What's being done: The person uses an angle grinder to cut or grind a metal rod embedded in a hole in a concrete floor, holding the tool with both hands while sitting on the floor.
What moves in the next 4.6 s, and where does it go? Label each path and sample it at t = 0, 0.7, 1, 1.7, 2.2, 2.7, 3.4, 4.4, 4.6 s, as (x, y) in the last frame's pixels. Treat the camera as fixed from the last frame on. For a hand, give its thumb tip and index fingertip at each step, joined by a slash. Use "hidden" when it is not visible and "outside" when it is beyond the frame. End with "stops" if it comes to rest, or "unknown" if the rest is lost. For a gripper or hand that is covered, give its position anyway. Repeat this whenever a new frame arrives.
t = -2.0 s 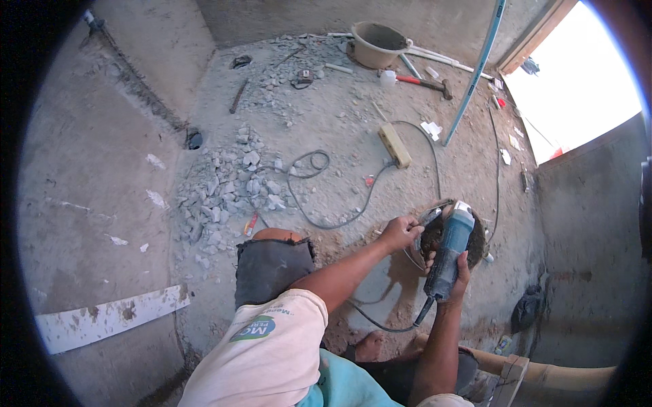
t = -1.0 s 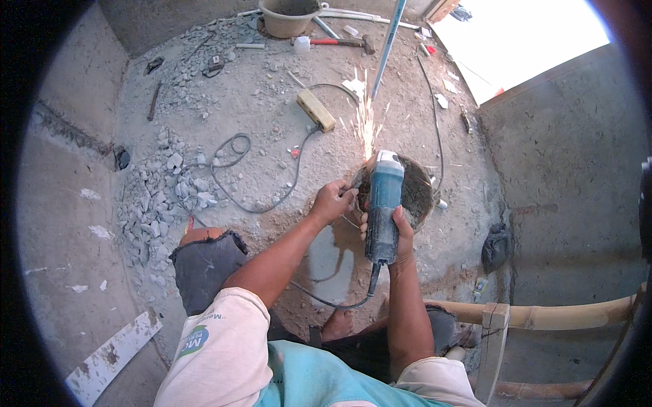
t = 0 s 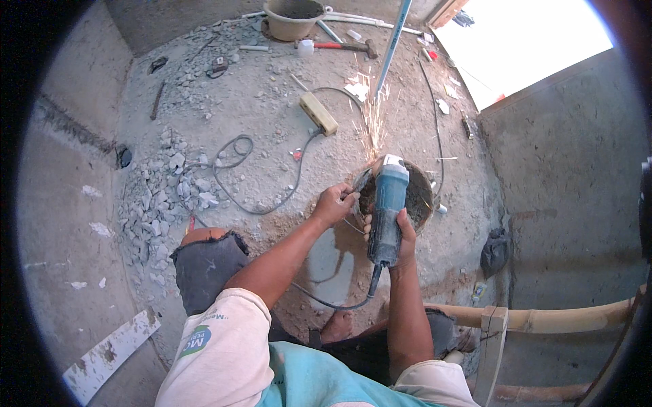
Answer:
teal corded angle grinder: (388, 210) (388, 209) (389, 209) (390, 209) (390, 210) (390, 210) (405, 204) (390, 197) (386, 196)
steel rod chisel: (352, 189) (353, 189) (354, 189) (354, 189) (355, 189) (354, 189) (356, 185) (340, 178) (335, 177)
left hand: (357, 196)/(353, 195) (358, 197)/(355, 196) (358, 197)/(355, 197) (358, 196)/(354, 196) (359, 196)/(355, 197) (358, 196)/(355, 196) (362, 189)/(358, 187) (342, 170)/(347, 176) (338, 168)/(343, 173)
right hand: (405, 210)/(375, 209) (406, 208)/(374, 207) (407, 208)/(373, 207) (406, 209)/(376, 208) (405, 210)/(377, 207) (406, 210)/(376, 209) (424, 206)/(390, 200) (419, 210)/(368, 194) (415, 206)/(364, 193)

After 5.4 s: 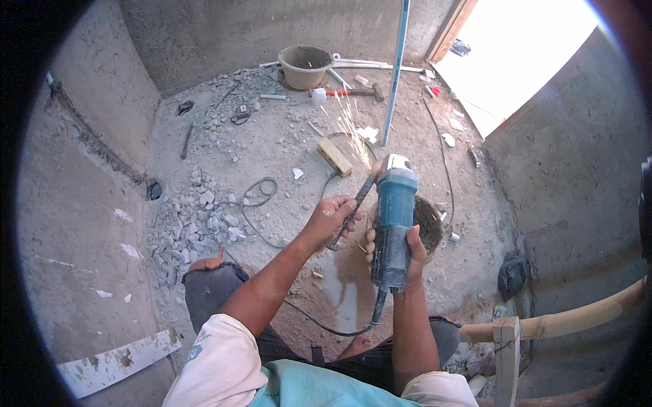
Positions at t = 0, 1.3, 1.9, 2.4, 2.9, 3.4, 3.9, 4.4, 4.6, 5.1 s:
teal corded angle grinder: (394, 221) (393, 220) (390, 221) (390, 221) (402, 220) (391, 223) (400, 224) (412, 244) (405, 251) (404, 255)
steel rod chisel: (351, 212) (353, 213) (352, 213) (351, 213) (349, 207) (352, 212) (343, 210) (356, 220) (356, 220) (362, 220)
left hand: (355, 203)/(359, 209) (356, 207)/(360, 212) (355, 205)/(359, 210) (355, 207)/(359, 211) (351, 202)/(355, 204) (356, 205)/(360, 208) (351, 207)/(351, 213) (360, 222)/(357, 225) (358, 221)/(355, 224) (363, 220)/(362, 221)
right hand: (420, 226)/(378, 219) (419, 223)/(377, 218) (416, 225)/(373, 219) (417, 225)/(373, 220) (429, 226)/(385, 217) (418, 230)/(375, 222) (422, 229)/(384, 223) (434, 248)/(397, 242) (424, 255)/(391, 252) (419, 258)/(392, 255)

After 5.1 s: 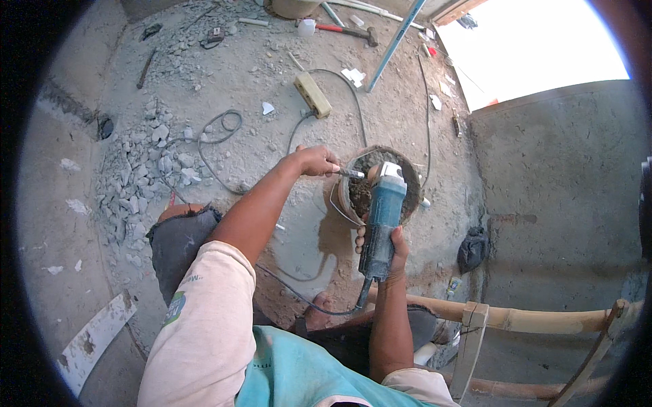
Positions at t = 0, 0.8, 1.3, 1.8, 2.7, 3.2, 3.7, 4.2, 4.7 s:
teal corded angle grinder: (383, 220) (372, 217) (374, 215) (376, 214) (383, 213) (374, 214) stops

